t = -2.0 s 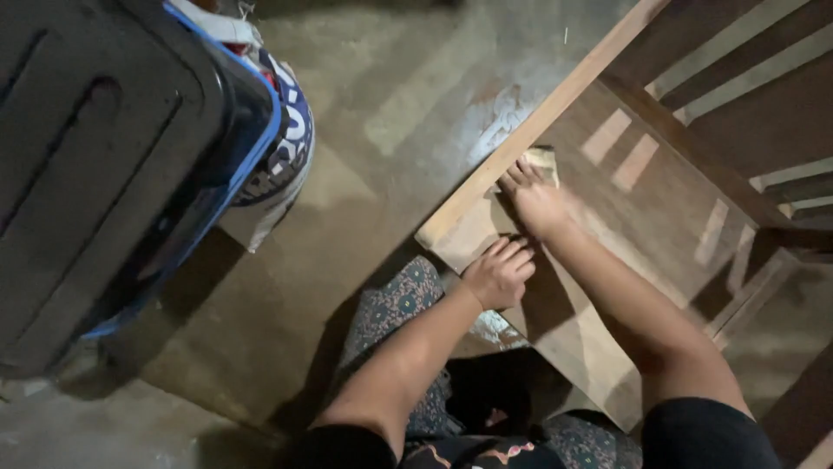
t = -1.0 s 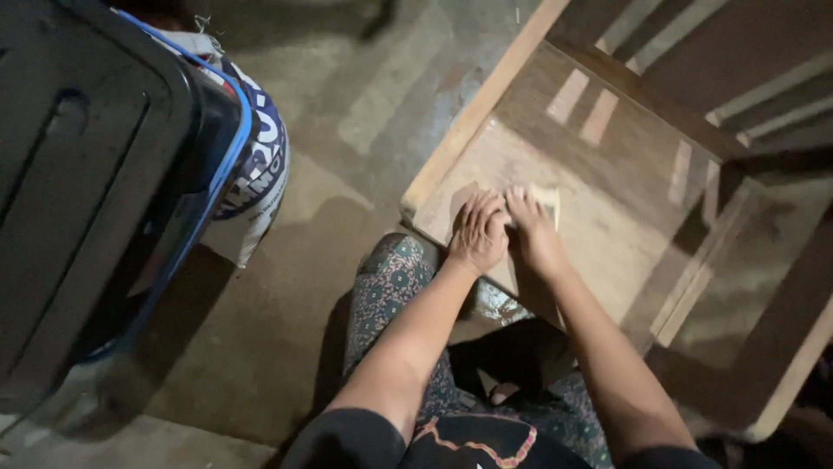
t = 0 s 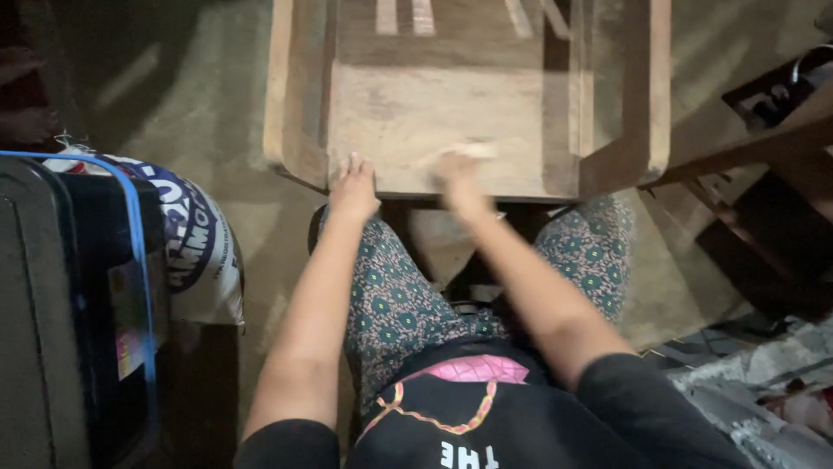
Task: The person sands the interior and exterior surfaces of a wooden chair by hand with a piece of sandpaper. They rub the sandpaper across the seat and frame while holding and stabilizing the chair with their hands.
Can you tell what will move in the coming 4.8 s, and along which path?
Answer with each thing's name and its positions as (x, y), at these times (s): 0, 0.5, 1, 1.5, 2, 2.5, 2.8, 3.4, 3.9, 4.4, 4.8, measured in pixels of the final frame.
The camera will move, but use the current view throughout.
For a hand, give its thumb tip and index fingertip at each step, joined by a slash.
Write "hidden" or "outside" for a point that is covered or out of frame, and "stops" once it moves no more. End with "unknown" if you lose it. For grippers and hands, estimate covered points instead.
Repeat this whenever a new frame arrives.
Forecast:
folded piece of sandpaper: (463, 159) (523, 164) (533, 158) (551, 167) (433, 168) (465, 169) (473, 158) (415, 157) (368, 151) (351, 155) (439, 156)
left hand: (379, 201)/(368, 163) (369, 177)/(368, 172) (365, 194)/(362, 174) (382, 198)/(371, 167) (372, 184)/(375, 162) (438, 185)/(443, 163) (474, 174)/(475, 156) (414, 179)/(409, 160) (388, 168)/(375, 139) (370, 163)/(358, 139) (445, 177)/(433, 154)
right hand: (444, 179)/(439, 160) (494, 171)/(496, 153) (512, 172)/(512, 144) (513, 185)/(501, 162) (428, 193)/(409, 166) (478, 192)/(483, 150) (523, 154)/(529, 125) (533, 151)/(542, 122) (535, 148)/(542, 122) (539, 160)/(549, 118) (544, 159)/(553, 121)

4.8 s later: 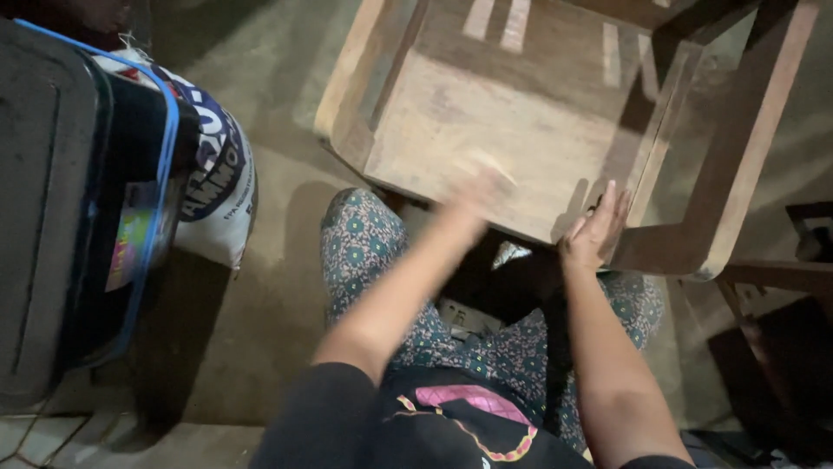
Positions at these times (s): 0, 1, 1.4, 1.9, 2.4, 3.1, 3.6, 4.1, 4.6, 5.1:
folded piece of sandpaper: (484, 176) (533, 214) (462, 174) (408, 159) (423, 154) (413, 155) (453, 174) (525, 224) (546, 222) (478, 161)
left hand: (483, 199)/(479, 172) (551, 243)/(560, 215) (473, 200)/(469, 176) (411, 156)/(402, 152) (439, 175)/(433, 139) (430, 173)/(428, 143) (453, 189)/(445, 177) (519, 234)/(528, 210) (533, 229)/(536, 208) (474, 183)/(475, 170)
right hand: (590, 215)/(613, 181) (592, 210)/(616, 179) (579, 213)/(604, 182) (558, 228)/(552, 205) (620, 273)/(630, 251) (623, 279)/(621, 265) (561, 255)/(568, 240) (590, 188)/(592, 173) (602, 189)/(607, 178) (599, 185)/(601, 172)

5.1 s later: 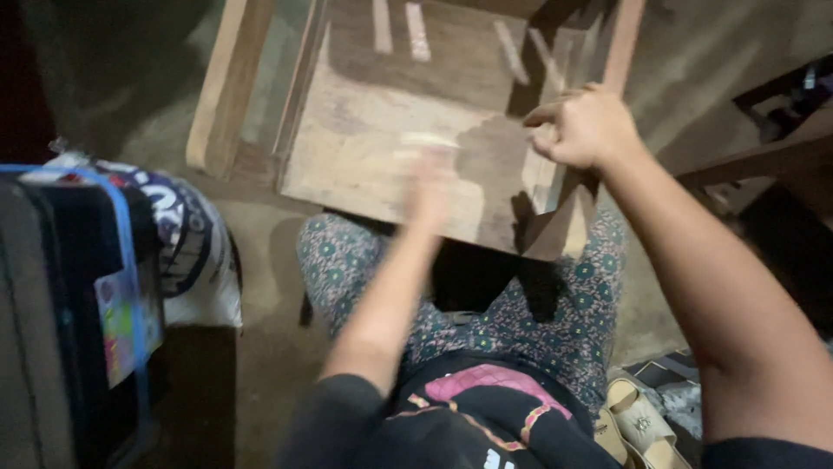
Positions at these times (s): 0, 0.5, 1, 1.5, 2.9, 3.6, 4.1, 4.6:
folded piece of sandpaper: (427, 154) (329, 146) (341, 132) (431, 139) (311, 130) (364, 107) (304, 150) (336, 172)
left hand: (430, 175)/(428, 163) (361, 152)/(342, 129) (372, 153)/(359, 127) (431, 174)/(432, 159) (334, 137)/(319, 121) (370, 117)/(370, 107) (332, 159)/(317, 131) (382, 194)/(374, 177)
right hand: (534, 141)/(534, 129) (532, 138)/(531, 129) (534, 143)/(537, 138) (536, 141)/(537, 137) (529, 148)/(526, 136) (529, 142)/(529, 138) (520, 129)/(522, 122) (438, 183)/(436, 148)

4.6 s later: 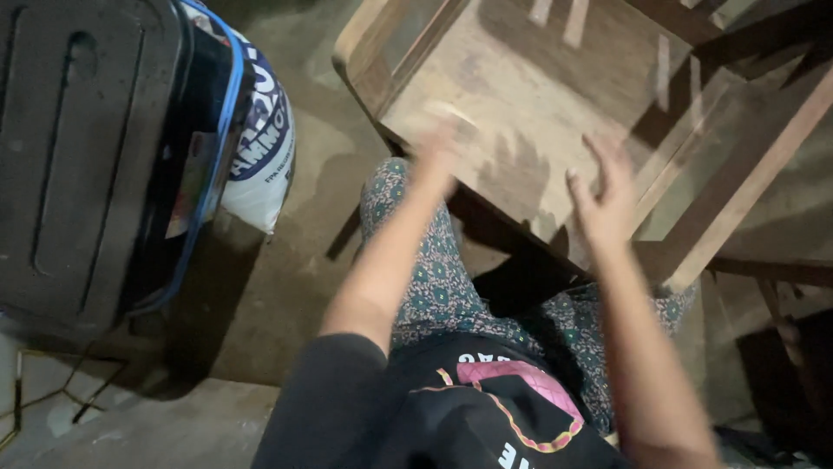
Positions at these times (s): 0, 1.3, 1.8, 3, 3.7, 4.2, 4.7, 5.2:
folded piece of sandpaper: (444, 128) (490, 136) (475, 98) (497, 57) (580, 93) (521, 54) (484, 31) (510, 23)
left hand: (479, 165)/(477, 147) (494, 157)/(496, 132) (490, 114)/(483, 91) (527, 100)/(532, 83) (589, 115)/(592, 108) (539, 83)/(523, 73) (506, 55)/(497, 44) (528, 70)/(522, 63)
right hand: (568, 173)/(581, 138) (603, 215)/(629, 183) (631, 181)/(663, 161) (627, 180)/(657, 160) stops

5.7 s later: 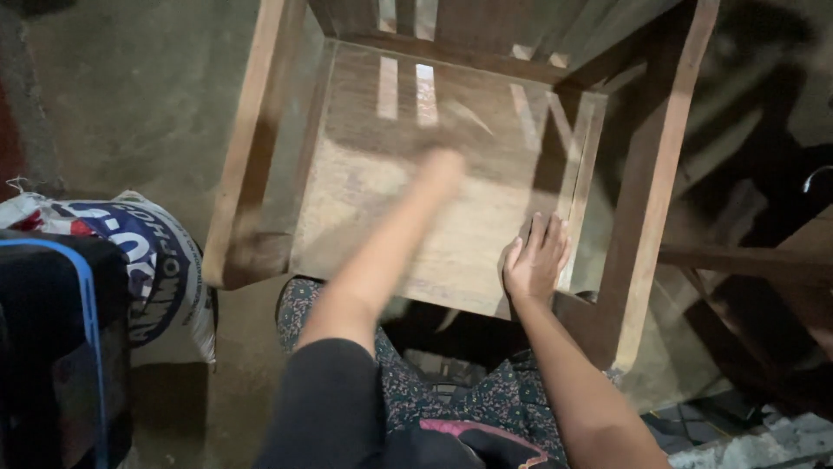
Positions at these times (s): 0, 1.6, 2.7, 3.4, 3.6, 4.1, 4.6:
folded piece of sandpaper: (462, 125) (477, 274) (486, 286) (449, 272) (316, 226) (425, 252) (447, 260)
left hand: (472, 170)/(468, 164) (480, 293)/(487, 269) (481, 294)/(481, 276) (451, 291)/(454, 268) (341, 239)/(326, 216) (446, 274)/(440, 246) (454, 281)/(460, 255)
right hand: (518, 241)/(538, 215) (519, 295)/(530, 267) (512, 319)/(524, 294) (503, 298)/(515, 270) (497, 298)/(509, 271) (493, 288)/(501, 255) (496, 254)/(503, 229)

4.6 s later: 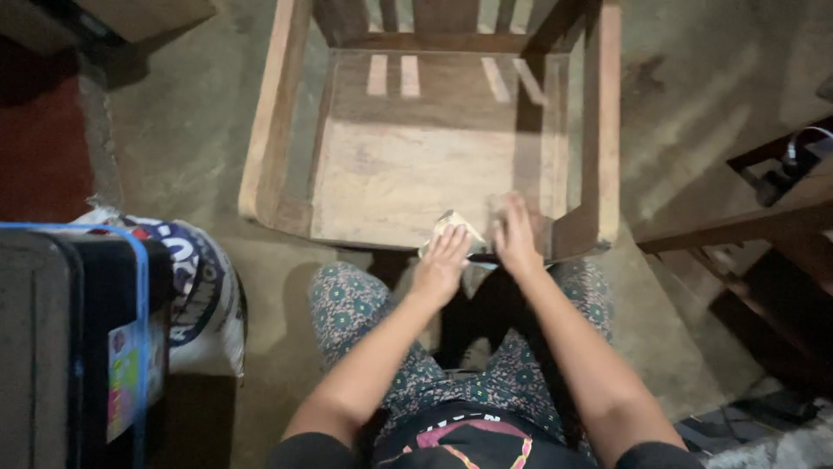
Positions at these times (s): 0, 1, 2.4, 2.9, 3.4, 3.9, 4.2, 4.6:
folded piece of sandpaper: (452, 234) (489, 215) (464, 209) (520, 214) (456, 196) (371, 205) (420, 220) (461, 228)
left hand: (460, 253)/(464, 230) (488, 232)/(489, 211) (464, 223)/(465, 205) (505, 232)/(516, 206) (457, 219)/(452, 202) (391, 216)/(379, 199) (423, 221)/(428, 221) (462, 249)/(467, 220)
right hand: (496, 224)/(499, 199) (556, 198)/(559, 190) (554, 199)/(552, 194) (553, 198)/(552, 193) (554, 201)/(550, 192) (553, 196)/(551, 193) stops

